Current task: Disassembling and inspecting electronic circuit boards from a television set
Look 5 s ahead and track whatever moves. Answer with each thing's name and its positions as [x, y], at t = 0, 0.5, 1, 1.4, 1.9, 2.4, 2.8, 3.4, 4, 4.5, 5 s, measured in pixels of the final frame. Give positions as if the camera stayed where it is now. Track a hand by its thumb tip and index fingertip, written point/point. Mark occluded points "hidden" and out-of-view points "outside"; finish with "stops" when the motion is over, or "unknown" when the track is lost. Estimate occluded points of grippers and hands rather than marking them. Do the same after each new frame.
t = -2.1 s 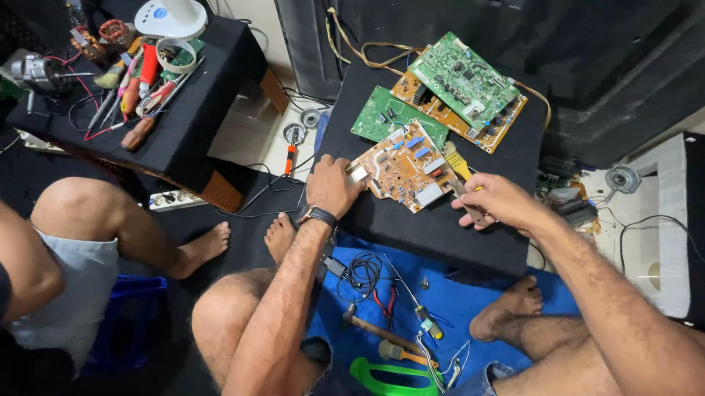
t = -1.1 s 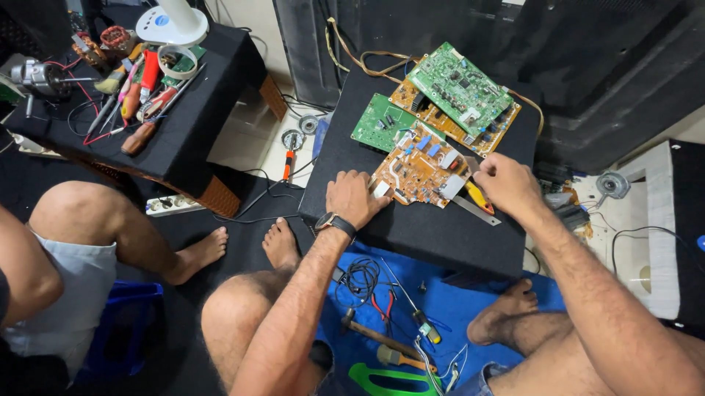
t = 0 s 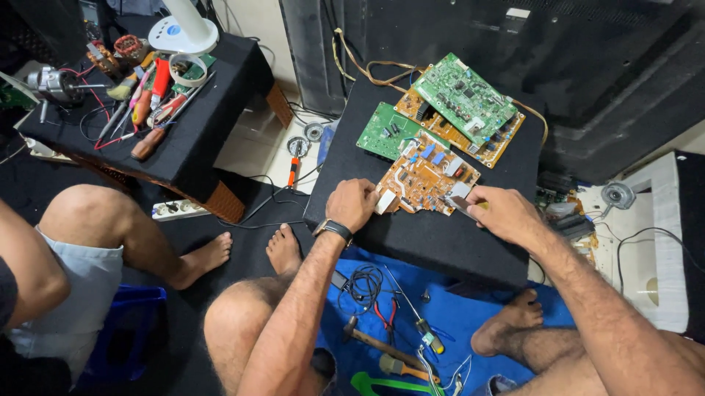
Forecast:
small metal blade: [462, 205] [459, 200] [457, 203] [461, 205] [467, 211] [475, 195] [481, 187] [471, 181] [469, 179] [482, 169] [484, 175]
left hand: [378, 195]/[374, 193] [378, 194]/[374, 195] [416, 204]/[382, 171] [403, 196]/[388, 172] [414, 196]/[389, 167] [409, 187]/[393, 170] [404, 171]/[393, 180] [415, 185]/[394, 180] stops
right hand: [471, 209]/[469, 211] [467, 208]/[464, 210] [466, 210]/[464, 212] [469, 215]/[467, 215] [474, 224]/[476, 227] [485, 199]/[483, 200] [485, 195]/[483, 194] [477, 191]/[475, 192] [475, 189]/[470, 189] [489, 175]/[484, 174] [491, 178]/[487, 182]

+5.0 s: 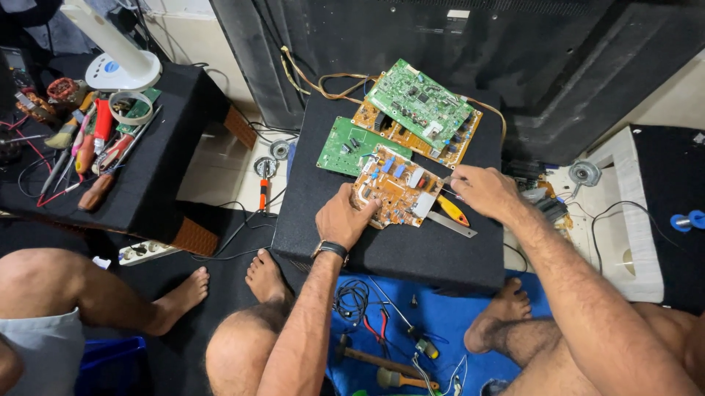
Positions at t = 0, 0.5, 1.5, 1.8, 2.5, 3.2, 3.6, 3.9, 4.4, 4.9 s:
small metal blade: [447, 179] [447, 179] [426, 174] hidden hidden hidden hidden hidden hidden hidden
left hand: [378, 204]/[356, 198] [378, 204]/[357, 196] [378, 203]/[357, 198] [379, 203]/[357, 199] [375, 220]/[354, 201] [364, 224]/[349, 204] stops
right hand: [454, 183]/[451, 185] [454, 182]/[452, 185] [428, 175]/[432, 179] [423, 181]/[426, 187] [412, 210]/[423, 216] [411, 212]/[417, 217] [393, 200]/[391, 196] [388, 181]/[394, 183] [388, 194]/[392, 195] [371, 186]/[370, 180]

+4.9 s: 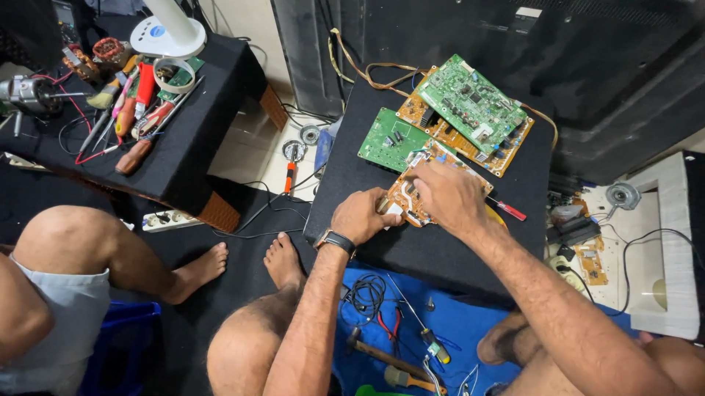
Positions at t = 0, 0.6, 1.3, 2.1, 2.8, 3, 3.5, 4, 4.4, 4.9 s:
broken orange circuit board with green underside: [430, 185] [433, 191] [412, 195] [398, 193] stops
small metal blade: hidden [457, 172] [451, 184] [443, 199] [440, 169] [440, 170] [437, 174] stops
left hand: [403, 220]/[389, 197] [396, 194]/[392, 188] [370, 170]/[364, 165] [375, 166]/[352, 138] [411, 201]/[381, 152] stops
right hand: [414, 183]/[413, 177] [465, 164]/[462, 156] [456, 220]/[453, 213] [453, 198]/[445, 193] [448, 166]/[445, 165] [448, 169]/[443, 168] [444, 173]/[440, 172] [444, 171]/[441, 170] [445, 183]/[441, 175] [450, 180]/[446, 177]

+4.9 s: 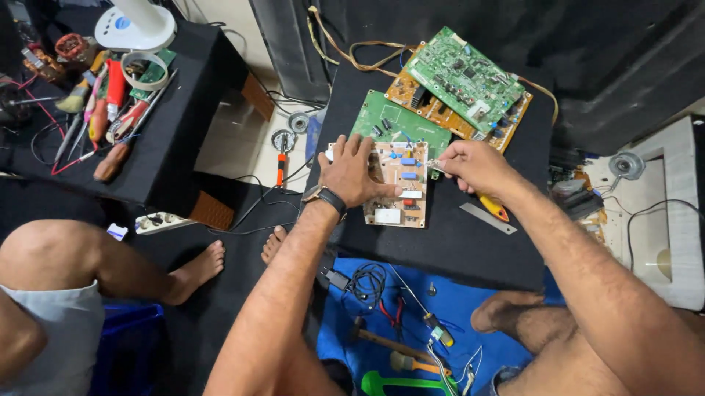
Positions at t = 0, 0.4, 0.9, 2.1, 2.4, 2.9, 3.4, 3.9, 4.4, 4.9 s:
broken orange circuit board with green underside: [392, 184] [392, 183] [393, 184] [392, 183] [392, 183] [392, 184] [400, 182] [411, 177] [404, 166] [398, 167]
small metal blade: [434, 164] [443, 161] [438, 174] [433, 169] [434, 169] [435, 169] [450, 199] [459, 181] [458, 157] [448, 157]
left hand: [402, 193]/[371, 141] [403, 193]/[371, 141] [412, 212]/[389, 142] [409, 211]/[388, 142] [411, 210]/[388, 142] [409, 210]/[388, 145] [415, 200]/[390, 139] [417, 162]/[410, 155] [409, 183]/[443, 173] [408, 169]/[436, 178]
right hand: [445, 167]/[441, 163] [454, 162]/[451, 158] [448, 171]/[445, 174] [440, 165]/[436, 166] [443, 168]/[439, 167] [444, 169]/[441, 170] [451, 197]/[451, 198] [466, 177]/[457, 187] [466, 152]/[466, 155] [450, 152]/[449, 157]

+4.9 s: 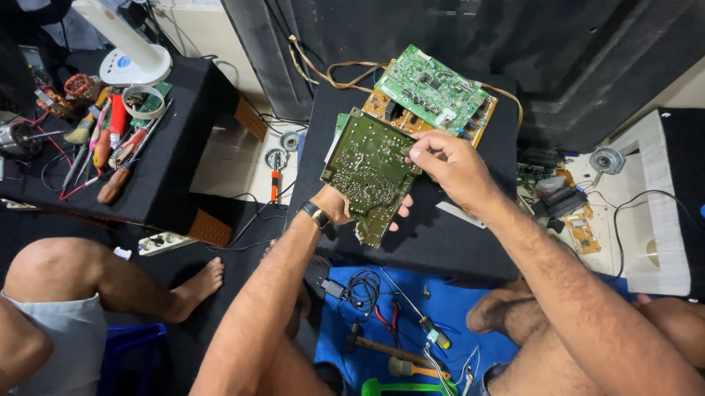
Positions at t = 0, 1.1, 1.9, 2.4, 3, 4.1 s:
broken orange circuit board with green underside: [369, 171] [407, 187] [394, 193] [394, 198] [380, 192] [371, 195]
small metal blade: [410, 157] [428, 146] [409, 152] [412, 157] [408, 169] [390, 164]
left hand: [378, 171]/[406, 179] [398, 163]/[394, 182] [400, 155]/[402, 160] [403, 160]/[409, 162] [368, 145]/[376, 148] [357, 161]/[360, 156]
right hand: [411, 152]/[412, 157] [440, 143]/[430, 150] [420, 153]/[417, 153] [422, 167]/[419, 154] [417, 168]/[408, 164] [397, 167]/[392, 163]

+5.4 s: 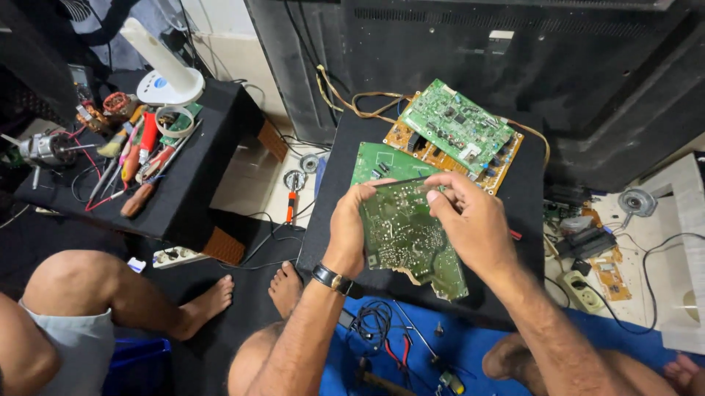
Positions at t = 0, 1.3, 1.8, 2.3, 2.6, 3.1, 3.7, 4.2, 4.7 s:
small metal blade: [425, 190] [413, 210] [410, 211] [408, 213] [415, 207] [427, 201] [418, 202] [412, 204] [413, 205]
left hand: [373, 192]/[393, 179] [381, 200]/[399, 189] [371, 196]/[392, 189] [369, 199]/[390, 194] [374, 198]/[395, 191] stops
right hand: [434, 197]/[425, 184] [423, 206]/[431, 215] [417, 208]/[427, 218] [416, 210]/[424, 224] [419, 206]/[422, 223] [435, 199]/[431, 197] [427, 200]/[429, 200] [422, 203]/[422, 200] [423, 203]/[424, 197]

